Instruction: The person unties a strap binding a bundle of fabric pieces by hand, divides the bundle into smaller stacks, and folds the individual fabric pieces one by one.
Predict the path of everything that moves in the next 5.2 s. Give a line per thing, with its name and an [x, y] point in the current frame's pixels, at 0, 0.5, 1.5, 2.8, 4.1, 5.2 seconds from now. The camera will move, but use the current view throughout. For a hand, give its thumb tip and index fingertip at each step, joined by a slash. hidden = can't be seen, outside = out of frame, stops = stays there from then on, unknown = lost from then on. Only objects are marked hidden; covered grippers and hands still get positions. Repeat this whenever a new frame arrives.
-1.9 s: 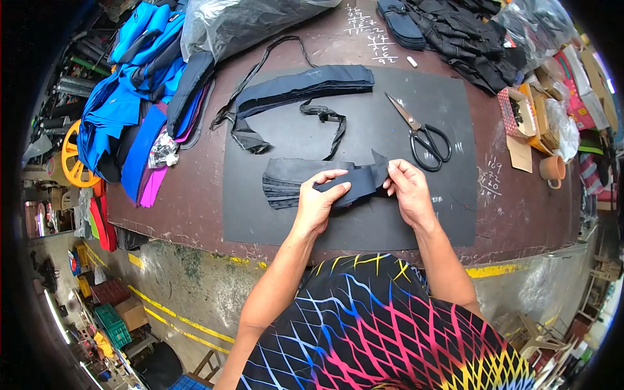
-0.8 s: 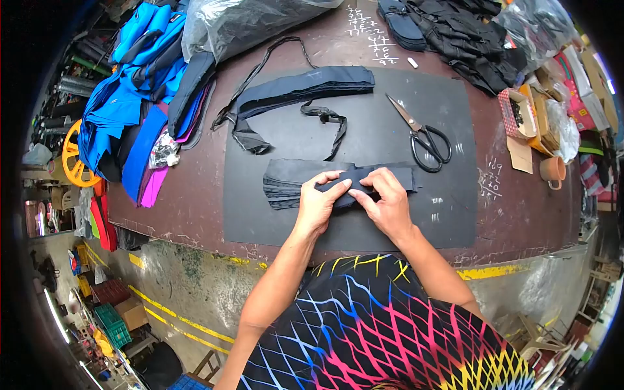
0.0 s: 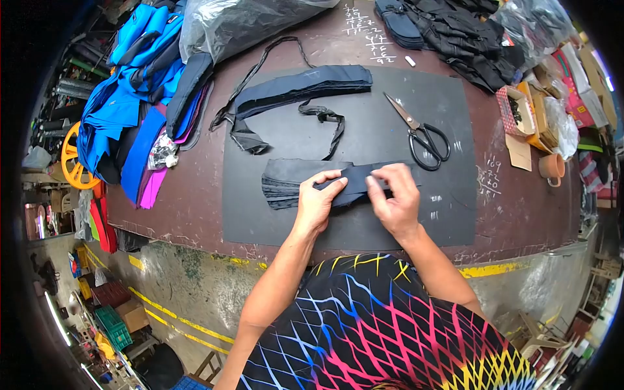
right hand: [371, 175]/[375, 174] [369, 180]/[375, 176] [359, 186]/[364, 179] [362, 187]/[369, 181] stops

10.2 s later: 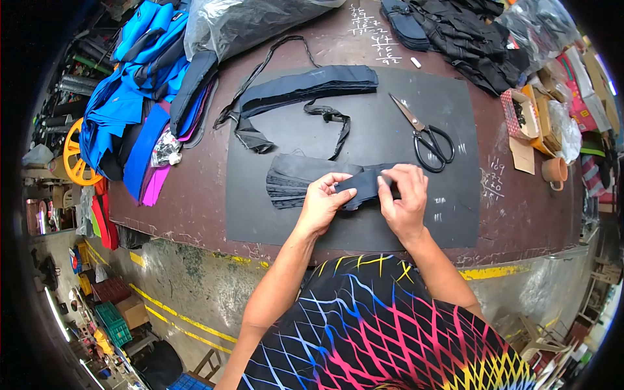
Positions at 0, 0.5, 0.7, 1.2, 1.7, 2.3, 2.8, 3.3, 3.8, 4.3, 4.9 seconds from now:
stack of dark grey-blue fabric strips: [344, 182] [344, 182] [344, 181] [351, 183] [360, 179] [328, 179] [334, 168] [342, 177] [342, 183] [339, 183] [348, 185]
left hand: [354, 190]/[353, 179] [348, 183]/[350, 181] [348, 181]/[349, 181] [350, 176]/[350, 178] [340, 160]/[337, 165] [366, 140]/[357, 141] [327, 160]/[320, 139] [332, 179]/[320, 154] [320, 204]/[309, 185] [325, 183]/[312, 167] [341, 96]/[334, 81]
right hand: [380, 177]/[386, 176] [368, 188]/[372, 183] [381, 181]/[386, 172] [372, 189]/[370, 181] [383, 177]/[392, 166] [354, 179]/[368, 154] [395, 164]/[404, 149] [380, 183]/[373, 149] [397, 193]/[375, 164] [387, 196]/[373, 162] [376, 112]/[379, 102]

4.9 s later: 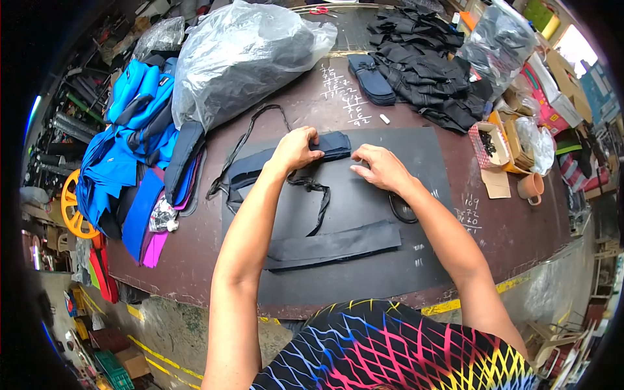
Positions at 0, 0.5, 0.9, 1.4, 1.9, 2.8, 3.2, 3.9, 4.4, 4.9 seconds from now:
left hand: [320, 155]/[313, 141] [318, 153]/[309, 147] [316, 150]/[310, 150] [318, 160]/[312, 155] [311, 154]/[308, 148] [318, 156]/[316, 149] stops
right hand: [354, 168]/[356, 158] [350, 166]/[353, 160] [339, 152]/[341, 155] [331, 140]/[328, 148] [317, 160]/[320, 154] [328, 156]/[329, 152] [327, 152]/[329, 143] stops

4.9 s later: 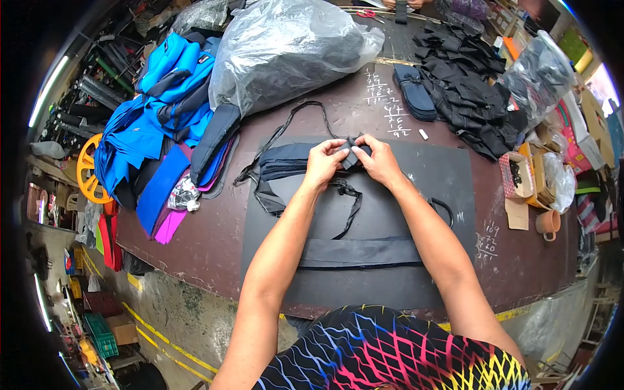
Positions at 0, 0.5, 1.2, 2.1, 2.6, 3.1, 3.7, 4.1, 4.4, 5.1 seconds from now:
left hand: [349, 147]/[347, 141] [348, 147]/[346, 141] [347, 147]/[345, 145] [345, 144]/[344, 146] [344, 142]/[341, 147] [348, 143]/[345, 148] [340, 139]/[341, 136] [339, 135]/[339, 133] [342, 134]/[343, 132] [346, 131]/[347, 129]
right hand: [354, 150]/[356, 141] [357, 148]/[356, 142] [351, 151]/[357, 151] [351, 151]/[355, 146] [350, 152]/[355, 146] [359, 148]/[360, 143] [366, 139]/[364, 137] [367, 138]/[365, 136] [367, 138]/[364, 136] [362, 140]/[360, 139]

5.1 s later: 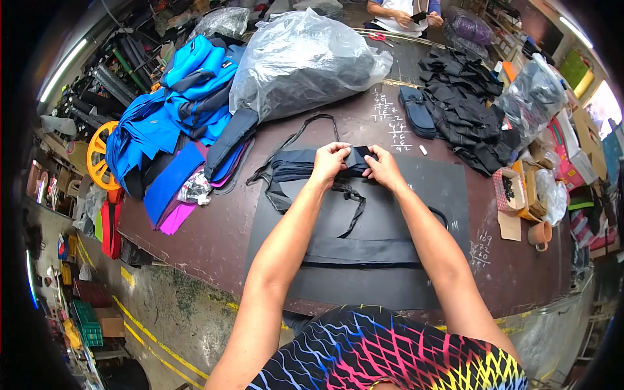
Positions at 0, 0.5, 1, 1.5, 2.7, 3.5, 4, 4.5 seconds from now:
stack of dark grey-blue fabric strips: [362, 252] [362, 252] [362, 252] [362, 252] [349, 257] [345, 285] [350, 288] [348, 293]
left hand: [350, 146]/[351, 145] [364, 156]/[364, 149] [486, 340]/[493, 324] [416, 280]/[404, 267] [312, 261]/[312, 240] [293, 300]/[301, 275] [319, 288]/[311, 273] [322, 299]/[319, 279]
right hand: [365, 156]/[363, 155] [367, 157]/[363, 151] [375, 155]/[371, 147] [372, 153]/[369, 145] [381, 272]/[384, 247] [394, 302]/[389, 284] [382, 295]/[386, 276] [374, 301]/[379, 285]

